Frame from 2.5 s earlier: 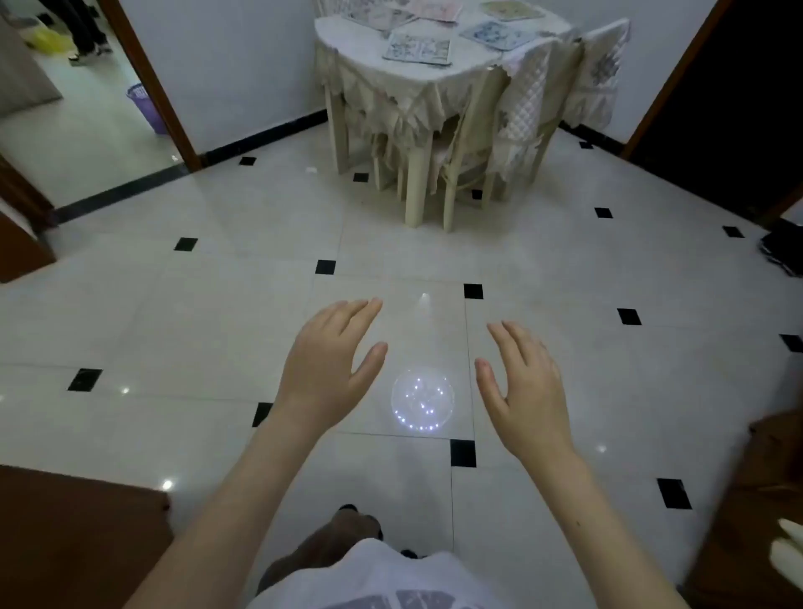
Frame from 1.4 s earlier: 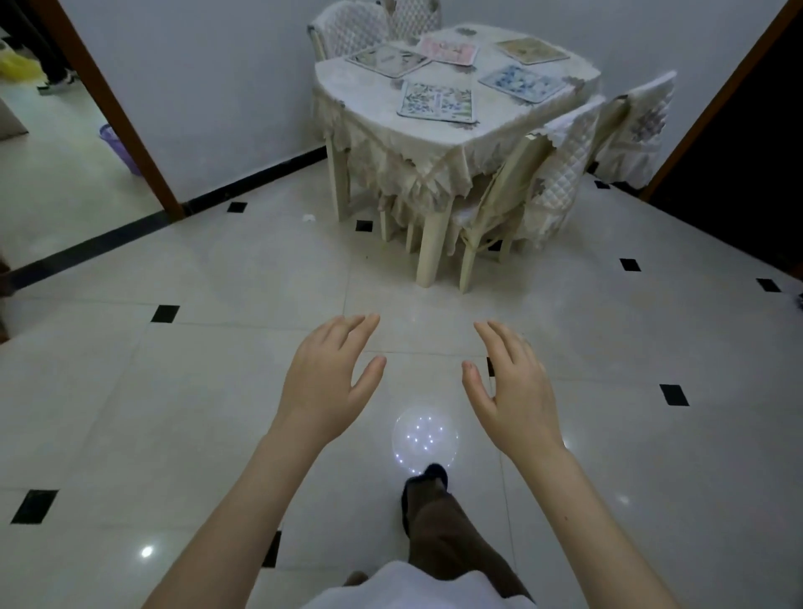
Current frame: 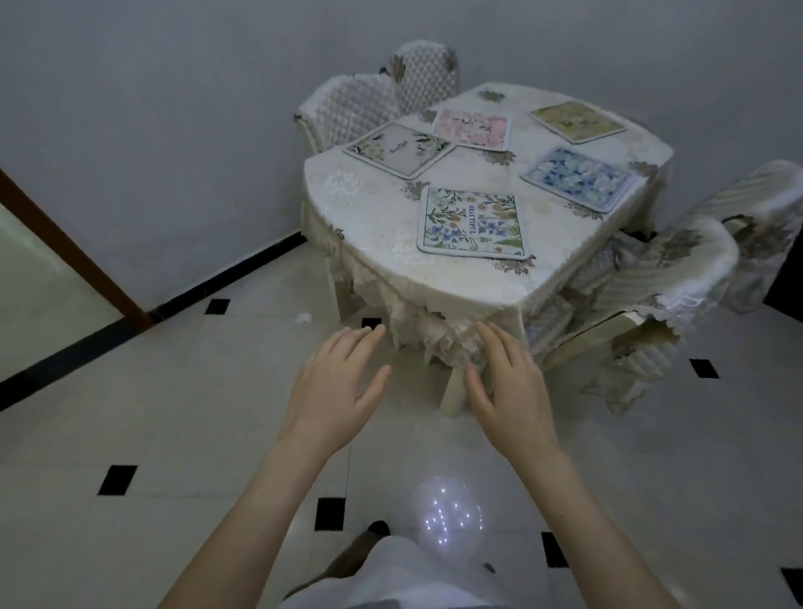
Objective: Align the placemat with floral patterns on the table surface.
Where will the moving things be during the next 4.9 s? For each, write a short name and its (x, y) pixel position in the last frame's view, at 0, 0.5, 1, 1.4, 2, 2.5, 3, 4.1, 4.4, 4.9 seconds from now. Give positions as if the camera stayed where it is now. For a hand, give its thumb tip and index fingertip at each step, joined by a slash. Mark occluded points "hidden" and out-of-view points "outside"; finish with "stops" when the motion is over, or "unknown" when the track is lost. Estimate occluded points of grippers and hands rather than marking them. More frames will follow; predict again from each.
wildflower placemat with BEAUTIFUL in capitals: (472, 222) (472, 222) (472, 222) (472, 222) (469, 218) (469, 236) (473, 220) (517, 210) (526, 214) (528, 221)
left hand: (386, 364)/(381, 329) (383, 269)/(385, 252) (424, 169)/(424, 161) (445, 149)/(450, 143) (464, 175)/(477, 162) (453, 199)/(456, 187) (455, 186)/(456, 178) (476, 202)/(476, 211) (492, 218)/(492, 230) (501, 236)/(504, 242)
right hand: (471, 364)/(478, 326) (446, 281)/(456, 257) (473, 188)/(481, 174) (482, 168)/(492, 157) (477, 206)/(500, 216) (474, 236)/(491, 249) (501, 222)/(504, 218) (559, 175)/(554, 173) (562, 173)/(560, 169) (552, 182)/(550, 179)

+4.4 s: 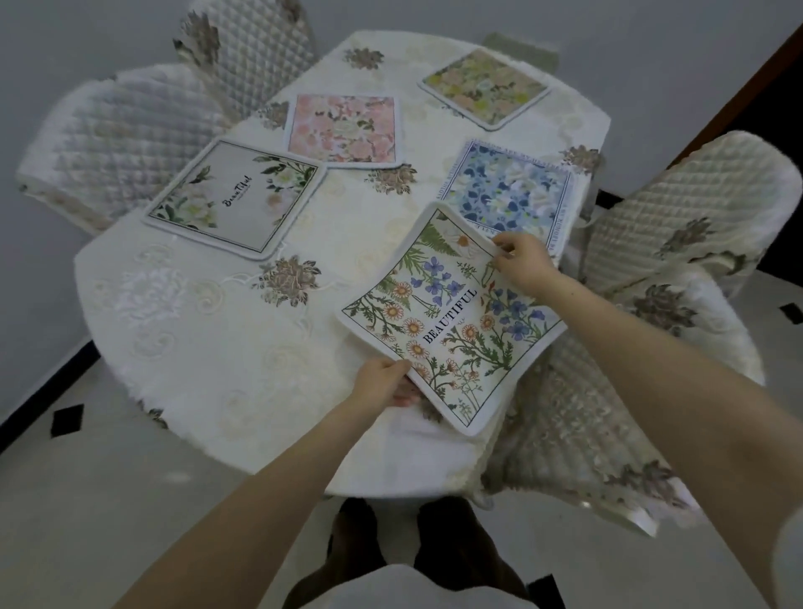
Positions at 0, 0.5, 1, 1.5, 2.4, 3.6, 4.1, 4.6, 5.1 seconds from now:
left hand: (407, 364)/(411, 376) (426, 366)/(432, 373) (428, 364)/(432, 378) (515, 389)/(484, 344) (476, 339)/(450, 316) (173, 453)/(154, 409) (134, 313)/(129, 285) (116, 263)/(124, 236) (37, 228)/(66, 209)
right hand: (495, 256)/(489, 242) (478, 245)/(473, 234) (477, 263)/(471, 245) (481, 309)/(478, 282) (472, 292)/(465, 272) (239, 412)/(248, 375) (215, 297)/(229, 273) (188, 267)/(209, 248) (108, 253)/(141, 239)

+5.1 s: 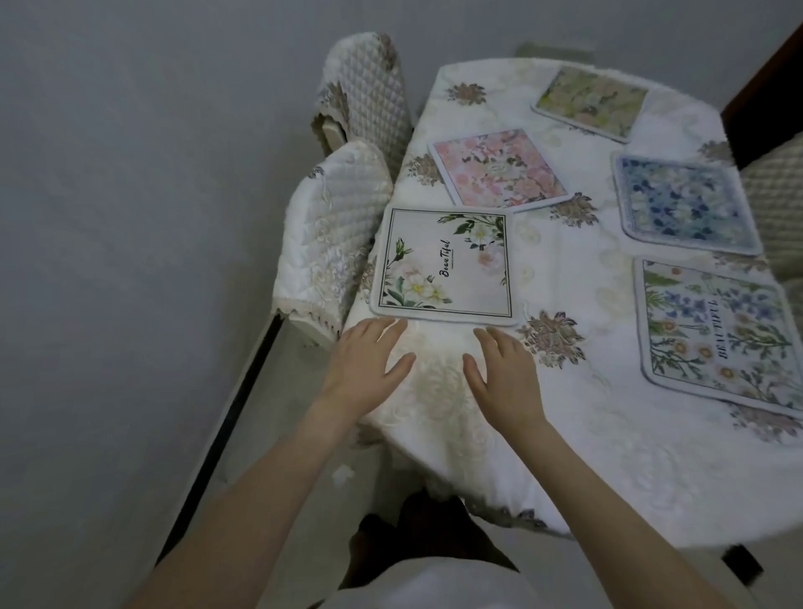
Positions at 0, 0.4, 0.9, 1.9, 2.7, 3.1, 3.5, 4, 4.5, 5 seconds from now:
white placemat with corner flowers and cursive text: (447, 262) (447, 262) (444, 263) (444, 277) (440, 284) stops
left hand: (410, 350)/(401, 321) (421, 299)/(419, 276) (407, 251)/(398, 230) (391, 257)/(384, 240) (389, 269)/(374, 248) (410, 284)/(410, 267) (419, 259)/(413, 245) (351, 185)/(349, 178) (199, 208)/(208, 200) (230, 153)/(243, 150)
right hand: (469, 359)/(480, 335) (475, 310)/(486, 294) (481, 262)/(495, 254) (503, 283)/(515, 284) (496, 298)/(509, 299) (471, 299)/(484, 283) (475, 265)/(480, 264) (416, 207)/(430, 197) (270, 232)/(292, 224) (286, 168)/(308, 165)

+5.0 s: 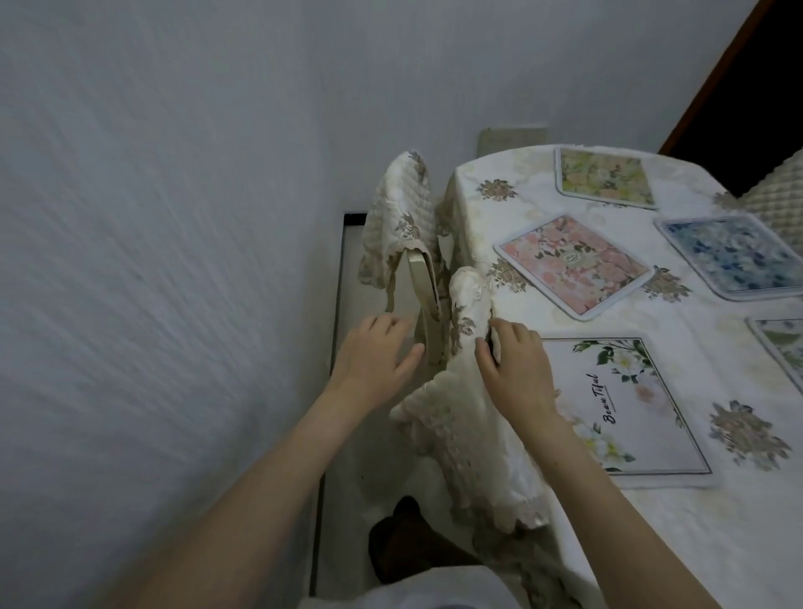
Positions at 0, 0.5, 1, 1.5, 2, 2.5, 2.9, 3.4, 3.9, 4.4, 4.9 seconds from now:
pink floral placemat: (572, 264) (572, 264) (572, 264) (572, 264) (572, 264) (572, 264) (572, 264) (567, 261) (555, 261) (534, 240) (523, 236)
left hand: (420, 342)/(408, 326) (431, 250)/(435, 228) (462, 202)/(474, 193) (494, 189)/(501, 186) (463, 178)/(475, 181) (474, 176)/(487, 183) (539, 193)/(551, 193) (542, 229)/(545, 222) (534, 217)/(537, 214) (525, 200)/(532, 198) (514, 200)/(520, 200)
right hand: (481, 340)/(491, 326) (471, 269)/(483, 256) (489, 231)/(503, 230) (518, 214)/(534, 215) (491, 208)/(508, 211) (486, 205)/(502, 211) (554, 216)/(570, 223) (594, 266)/(614, 276) (593, 286)/(599, 295) (552, 269)/(557, 274) (538, 264)/(541, 269)

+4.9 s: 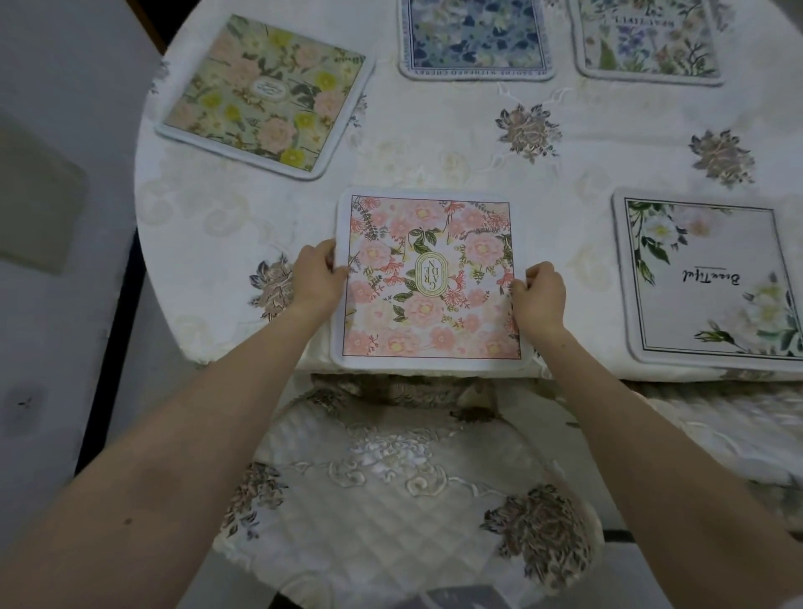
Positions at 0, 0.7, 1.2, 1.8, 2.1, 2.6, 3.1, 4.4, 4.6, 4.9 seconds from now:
left hand: (346, 268)/(340, 256) (348, 269)/(334, 244) (404, 244)/(395, 210) (412, 462)/(393, 404) (350, 448)/(340, 386) (78, 440)/(103, 380) (16, 422)/(41, 368) outside outside outside
right hand: (521, 280)/(525, 278) (517, 272)/(530, 268) (504, 248)/(512, 221) (479, 438)/(477, 387) (441, 422)/(442, 366) (217, 419)/(237, 361) (140, 399)/(149, 340) outside (29, 81)/(57, 52) outside

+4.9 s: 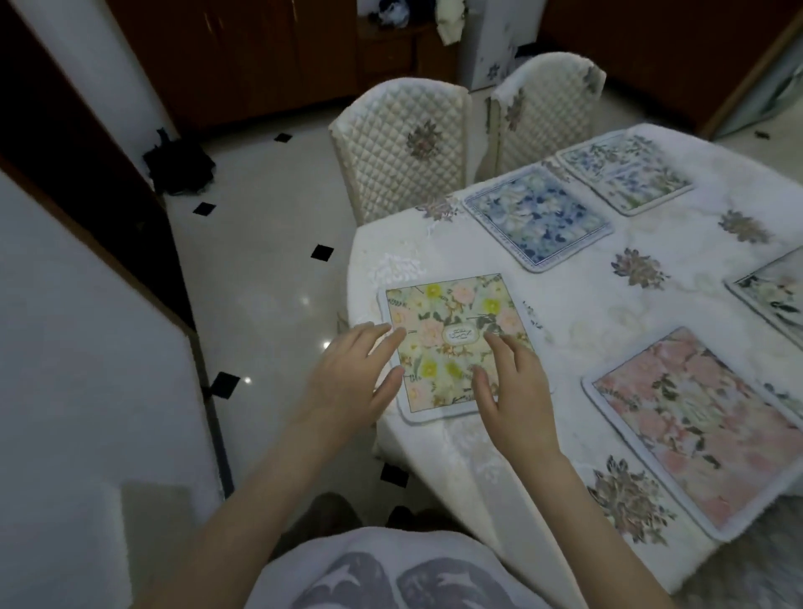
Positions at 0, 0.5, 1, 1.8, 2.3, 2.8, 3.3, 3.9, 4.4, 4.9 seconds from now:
green and yellow floral placemat: (459, 340) (459, 340) (460, 334) (460, 349) (460, 378) stops
left hand: (398, 363)/(396, 334) (427, 283)/(441, 268) (439, 283)/(459, 257) (423, 296)/(420, 284) (411, 330)/(404, 319) (416, 333)/(411, 321) (431, 325)/(436, 309) (409, 293)/(436, 269) (332, 272)/(353, 253) (303, 179)/(328, 171)
right hand: (480, 367)/(488, 335) (492, 316)/(513, 299) (479, 351)/(502, 364) (491, 403)/(499, 406) (502, 437)/(509, 440) (510, 446)/(514, 447) (507, 406)/(525, 411) (458, 331)/(485, 316) (374, 296)/(396, 284) (343, 212)/(363, 206)

